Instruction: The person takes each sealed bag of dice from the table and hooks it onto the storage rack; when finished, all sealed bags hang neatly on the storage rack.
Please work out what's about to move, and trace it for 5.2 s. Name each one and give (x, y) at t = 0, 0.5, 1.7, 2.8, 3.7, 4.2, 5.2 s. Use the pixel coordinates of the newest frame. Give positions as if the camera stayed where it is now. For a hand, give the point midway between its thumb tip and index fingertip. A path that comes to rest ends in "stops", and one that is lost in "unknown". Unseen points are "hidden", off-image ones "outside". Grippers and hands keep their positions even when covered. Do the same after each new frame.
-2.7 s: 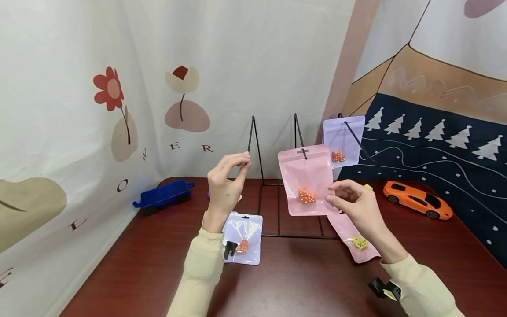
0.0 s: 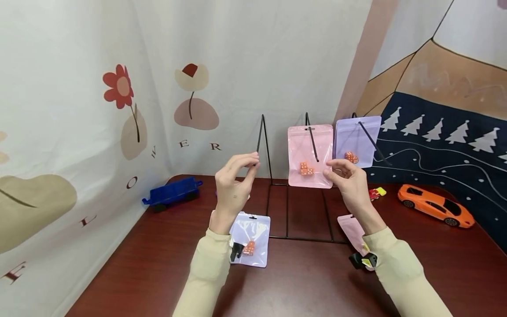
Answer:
pink bag of orange dice: (311, 156) (309, 150) (306, 145) (306, 140) stops
right hand: (319, 168) (317, 160) (315, 155) (338, 173) (350, 194) (357, 200) (380, 218)

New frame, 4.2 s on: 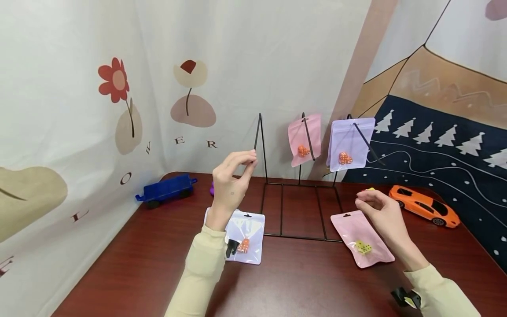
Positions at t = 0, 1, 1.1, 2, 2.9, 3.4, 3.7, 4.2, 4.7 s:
pink bag of yellow dice: (361, 239) (361, 239) (361, 239) (361, 239) (372, 235) (371, 232) (370, 229) (365, 220) (351, 212)
right hand: (351, 199) (372, 217) (374, 219) (375, 231) (374, 243) (372, 238) (370, 235) (366, 226) (356, 219)

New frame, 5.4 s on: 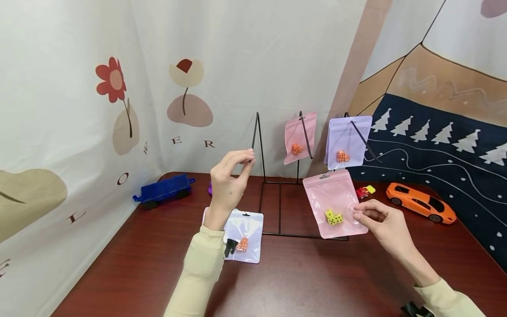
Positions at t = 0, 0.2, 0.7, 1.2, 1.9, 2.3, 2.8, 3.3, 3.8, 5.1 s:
pink bag of yellow dice: (335, 203) (334, 203) (330, 199) (325, 194) (318, 190) (316, 187) (315, 184) (314, 180) (311, 174) (308, 160)
right hand: (347, 212) (348, 212) (346, 209) (343, 205) (335, 201) (331, 199) (330, 195) (328, 190) (324, 185) (319, 170)

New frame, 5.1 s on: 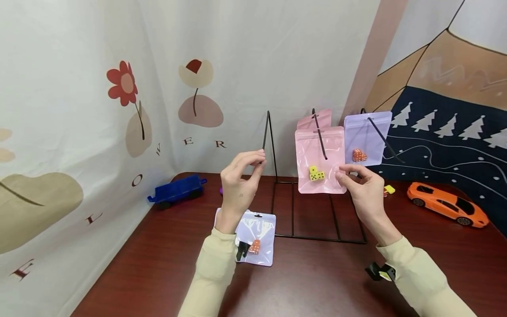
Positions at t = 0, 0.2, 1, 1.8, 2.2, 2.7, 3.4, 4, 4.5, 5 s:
pink bag of yellow dice: (321, 160) (321, 159) (319, 152) (318, 146) (316, 145) (316, 144) (317, 142) stops
right hand: (333, 171) (332, 169) (332, 164) (326, 156) (325, 154) (325, 152) (326, 152) (336, 148) (380, 139) (386, 146)

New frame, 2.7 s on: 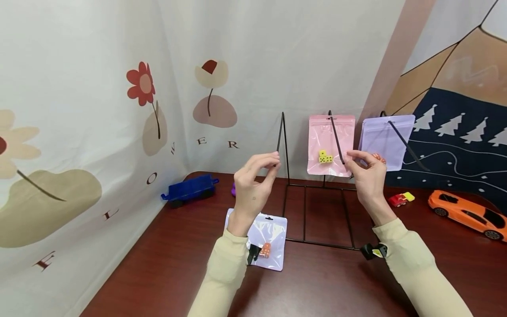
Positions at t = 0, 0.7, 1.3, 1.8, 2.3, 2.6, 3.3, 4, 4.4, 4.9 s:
left hand: (273, 164) (273, 164) (273, 164) (274, 164) (274, 164) (275, 164) (271, 160) (253, 172) (238, 204) (219, 225)
right hand: (340, 155) (342, 155) (353, 151) (401, 143) (408, 151) (412, 165) stops

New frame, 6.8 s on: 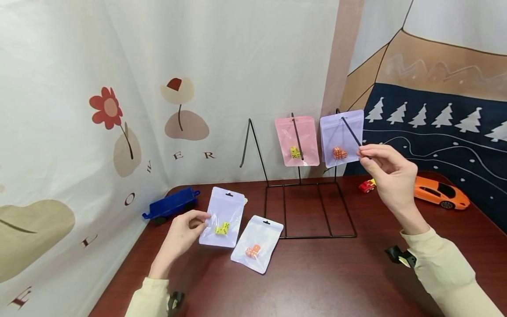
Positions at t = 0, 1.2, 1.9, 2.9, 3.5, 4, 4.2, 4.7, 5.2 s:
lavender bag of yellow dice: (223, 217) (233, 199) (241, 192) (247, 182) (248, 175) (246, 169) (247, 166) (248, 161) (247, 154)
left hand: (200, 222) (206, 214) (215, 206) (221, 193) (225, 187) (223, 181) (224, 178) (227, 172) (226, 165)

